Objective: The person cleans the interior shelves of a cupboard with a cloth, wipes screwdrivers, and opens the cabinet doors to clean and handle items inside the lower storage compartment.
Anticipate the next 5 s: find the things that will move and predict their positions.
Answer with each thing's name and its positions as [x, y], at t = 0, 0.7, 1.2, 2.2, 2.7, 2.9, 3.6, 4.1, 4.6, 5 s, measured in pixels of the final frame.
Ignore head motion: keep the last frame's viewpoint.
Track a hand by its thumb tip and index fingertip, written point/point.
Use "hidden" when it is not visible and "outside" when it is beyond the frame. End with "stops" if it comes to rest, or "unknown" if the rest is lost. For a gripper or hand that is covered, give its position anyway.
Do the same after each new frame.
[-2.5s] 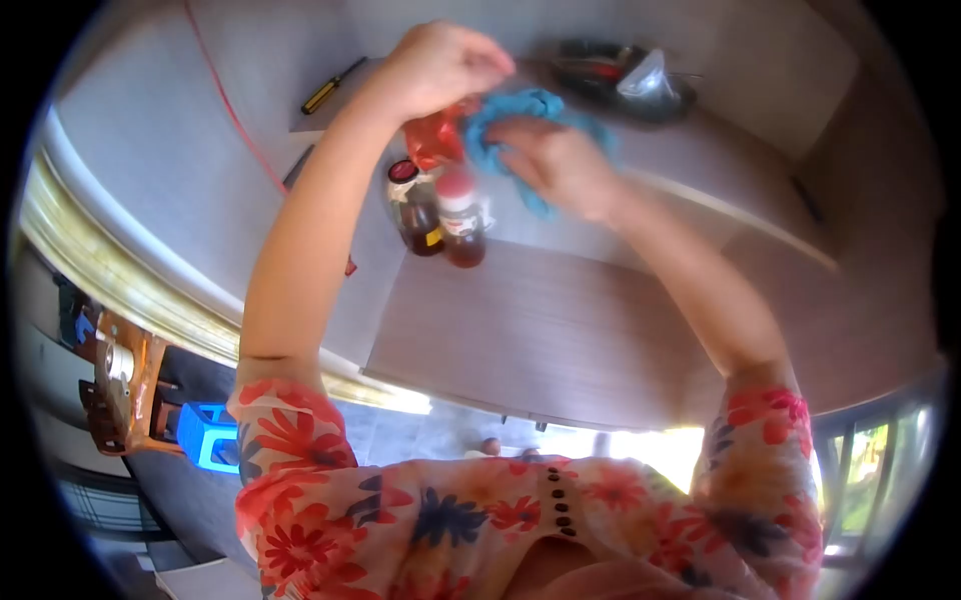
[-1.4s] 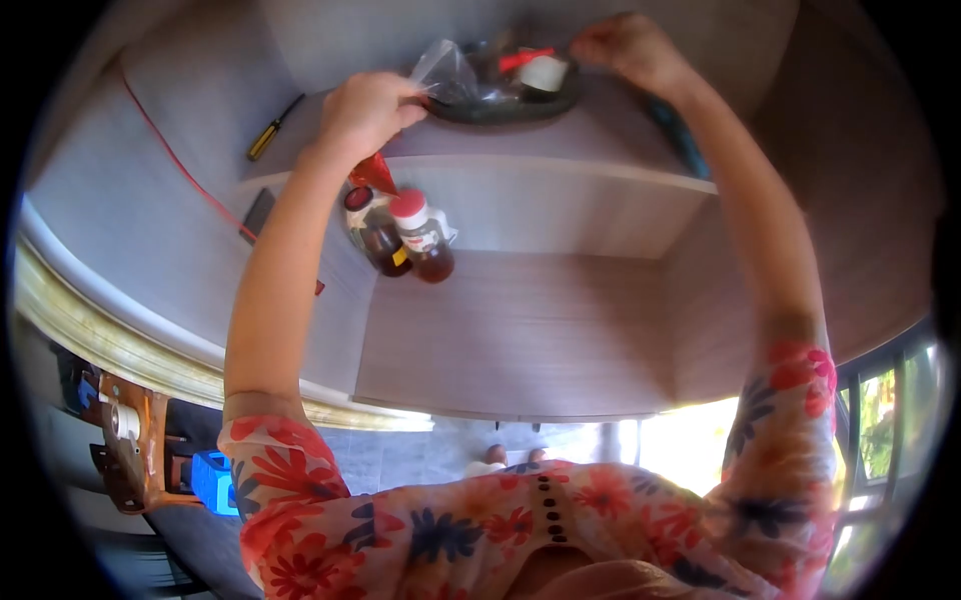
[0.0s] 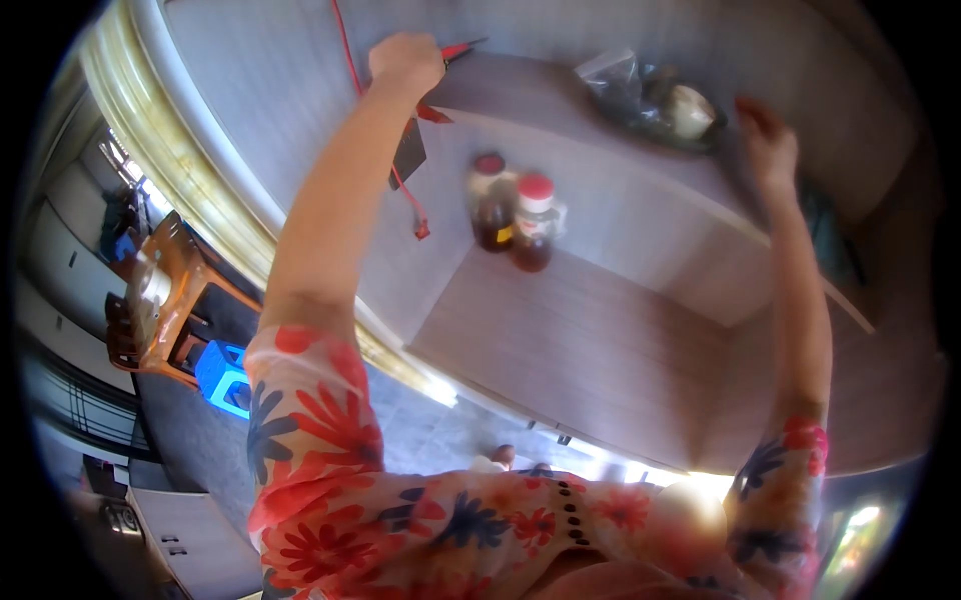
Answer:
red plastic bag: [431, 112] [426, 108] [420, 100] [565, 104] [506, 92] [514, 97] [502, 102] [493, 105] stops
red utility knife: [456, 49] [449, 54] [446, 55] [438, 60] stops
clear zip bag of small parts: [611, 78] [611, 78] [611, 78] [629, 82] [548, 85] [561, 90] [545, 82] [534, 76] [518, 73] [519, 73]
small clear plastic bag: hidden hidden hidden hidden hidden hidden hidden [635, 60] [713, 78] [751, 184]
left hand: [424, 60]/[422, 61] [429, 53]/[426, 54] [430, 51]/[426, 46] [636, 80]/[620, 65] [563, 62]/[560, 57] [581, 75]/[566, 71] unknown
right hand: [746, 113]/[740, 100] [741, 125]/[735, 114] [740, 126]/[734, 113] [682, 124]/[681, 86] [694, 115]/[694, 84] [684, 111]/[678, 75] unknown

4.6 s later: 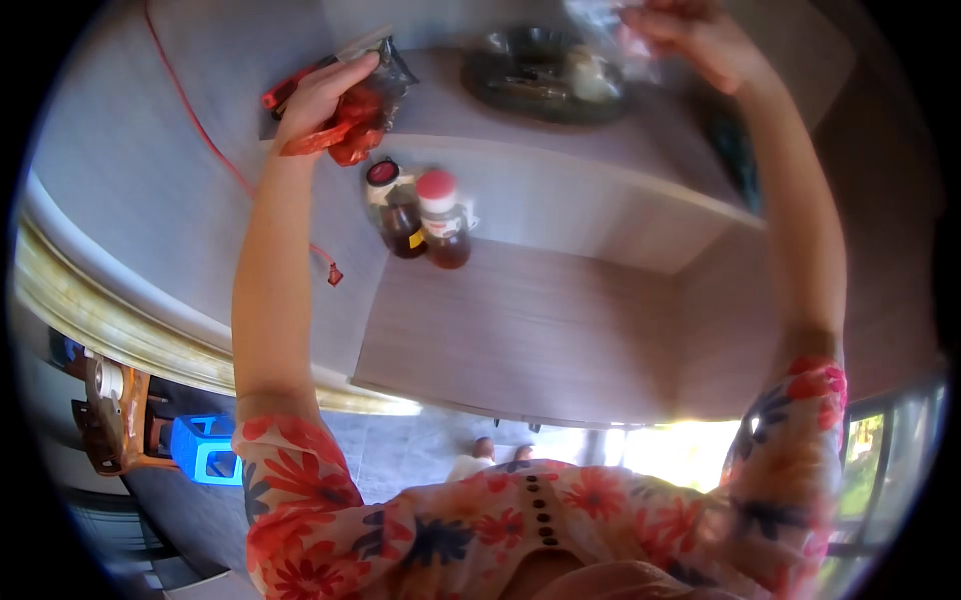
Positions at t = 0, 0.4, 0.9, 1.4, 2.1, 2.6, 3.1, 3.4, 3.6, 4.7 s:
small clear plastic bag: [613, 33] [682, 152] stops
shiny plastic bag with dark contents: [526, 49] [526, 49] [512, 45] [502, 42] [502, 53] [502, 53] [502, 53] [502, 53] [502, 53] [511, 53]
right hand: [639, 25]/[621, 10] [649, 58]/[634, 32] [492, 53]/[495, 46] [516, 30]/[513, 17] [542, 54]/[543, 46] [543, 43]/[538, 31] [568, 57]/[565, 46] [579, 66]/[571, 54] [567, 79]/[558, 75] [550, 57]/[539, 50]

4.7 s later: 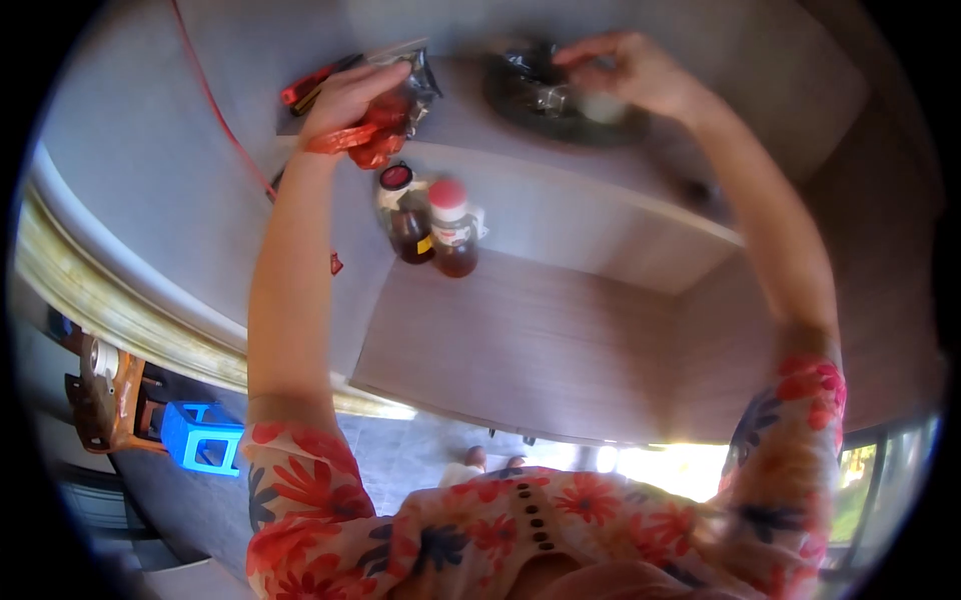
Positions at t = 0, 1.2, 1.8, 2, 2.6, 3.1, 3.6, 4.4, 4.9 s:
red plastic bag: [377, 130] [452, 89] [461, 67] [462, 79] [455, 111] [446, 108] [456, 98] [405, 136] [379, 179]
clear zip bag of small parts: [416, 81] [518, 52] [535, 43] [537, 45] [528, 66] [519, 58] [524, 60] [352, 50] [352, 50]
small clear plastic bag: [692, 183] [692, 183] [692, 183] [692, 183] [692, 183] [692, 183] [692, 183] [708, 83] hidden
shiny plastic bag with dark contents: [535, 66] [621, 80] [632, 80] [629, 81] [599, 40] [551, 43] [554, 49] [560, 58] hidden
left hand: [403, 65]/[404, 76] [492, 16]/[501, 18] outside [522, 17]/[519, 17] [508, 53]/[516, 46] [501, 53]/[507, 44] [505, 41]/[497, 37] [456, 71]/[449, 70] [419, 113]/[417, 112]
right hand: [574, 73]/[563, 65] [647, 91]/[647, 94] [652, 89]/[654, 96] [651, 92]/[650, 94] [610, 32]/[615, 35] [543, 52]/[549, 53] [694, 136]/[689, 107] [700, 89]/[687, 66] [646, 79]/[645, 79]

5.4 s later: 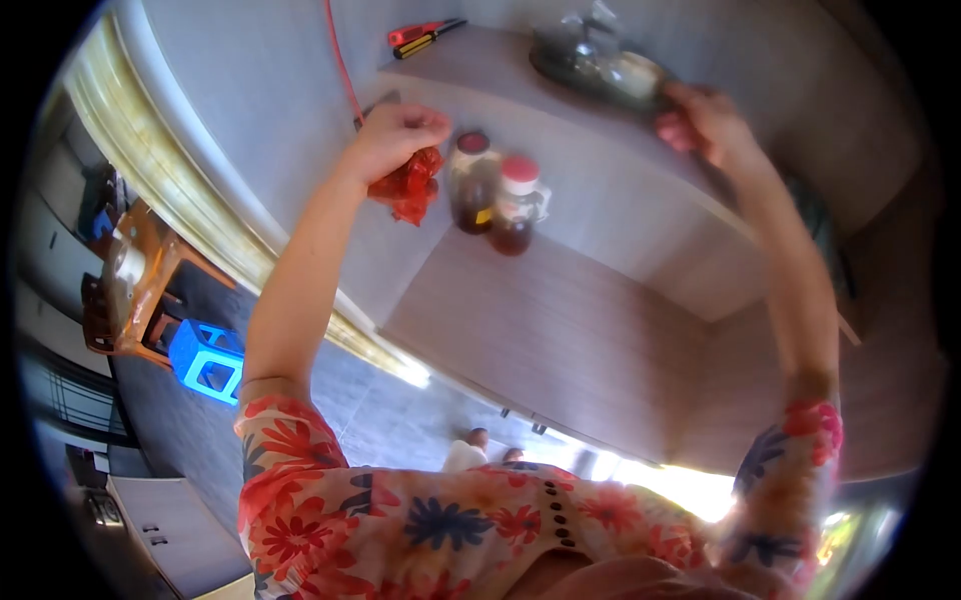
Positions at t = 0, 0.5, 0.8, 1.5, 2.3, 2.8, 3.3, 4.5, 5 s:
blue cleaning cloth: [818, 240] [818, 240] [818, 240] [818, 240] [818, 240] [795, 211] [566, 61] [568, 98] [572, 56]
red plastic bag: [408, 183] [367, 225] [374, 212] [399, 108] [403, 145] [410, 187] [411, 192] [408, 128] [401, 92]
dark green oval tray: [604, 75] [514, 33] [502, 29] [488, 30] stops
left hand: [448, 129]/[446, 130] [403, 170]/[402, 174] [404, 155]/[405, 144] [423, 59]/[431, 32] [429, 84]/[436, 51] [443, 122]/[457, 76] [436, 118]/[448, 77] [422, 52]/[424, 41] [381, 44]/[406, 43]
right hand: [667, 81]/[661, 100] [558, 36]/[555, 52] [541, 26]/[543, 48] [521, 22]/[530, 42] [550, 20]/[548, 31] [784, 199]/[788, 184] [560, 78]/[561, 66] [557, 128]/[549, 98] [547, 56]/[555, 54]

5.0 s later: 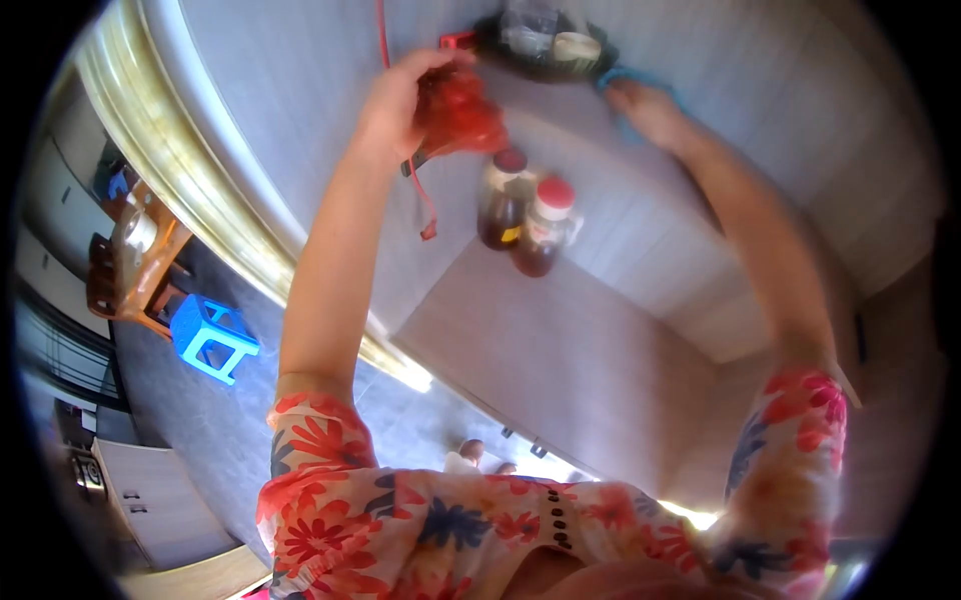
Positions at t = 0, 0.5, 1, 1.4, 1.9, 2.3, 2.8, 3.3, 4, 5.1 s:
blue cleaning cloth: [634, 93] [647, 101] [666, 113] [666, 113] [666, 113] [666, 113] [666, 113] [666, 113] [666, 113] [687, 114]
red plastic bag: [458, 112] [523, 128] [568, 122] [519, 26] outside outside outside [548, 4] hidden hidden
left hand: [442, 56]/[467, 58] [476, 121]/[497, 74] [547, 132]/[548, 80] [485, 27]/[479, 18] outside outside outside outside outside [518, 100]/[515, 96]
right hand: [608, 88]/[613, 85] [590, 89]/[585, 76] [575, 99]/[564, 109] [582, 40]/[579, 48] [586, 66]/[589, 57] [576, 74]/[577, 58] [583, 97]/[584, 77] [593, 105]/[594, 88] [572, 86]/[575, 65] [691, 137]/[699, 130]

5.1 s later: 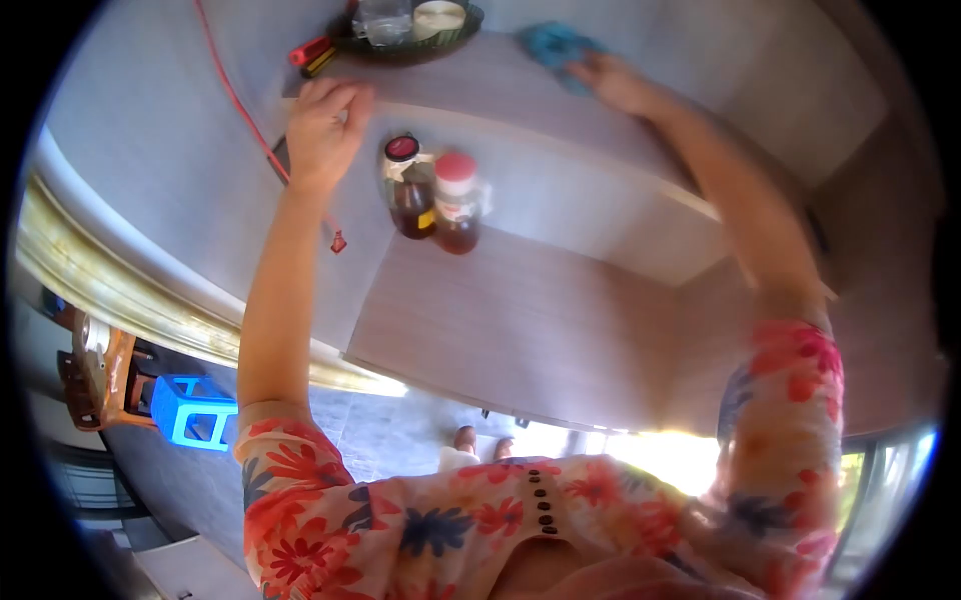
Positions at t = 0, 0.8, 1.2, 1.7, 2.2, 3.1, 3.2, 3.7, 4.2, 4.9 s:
blue cleaning cloth: [556, 49] [484, 123] [294, 114] [406, 94] [760, 225] [802, 200] [799, 185] [590, 59] [800, 220] [828, 281]
blue lighter: [816, 229] [816, 229] [816, 229] [816, 229] [816, 229] [666, 74] [565, 57] [517, 35] [521, 29] [686, 97]
left hand: [370, 94]/[366, 91] [340, 164]/[342, 149] [344, 273]/[347, 265] [392, 243]/[400, 233] [808, 189]/[814, 193] [660, 82]/[666, 63] [565, 67]/[567, 48] [515, 58]/[506, 43] [516, 52]/[505, 36] [677, 102]/[680, 85]
right hand: [570, 72]/[581, 62] [539, 156]/[497, 122] [348, 119]/[315, 104] [424, 138]/[394, 105] [739, 258]/[754, 224] [800, 210]/[797, 216] [789, 187]/[787, 195] [560, 67]/[563, 60] [795, 238]/[789, 232] [824, 319]/[828, 306]

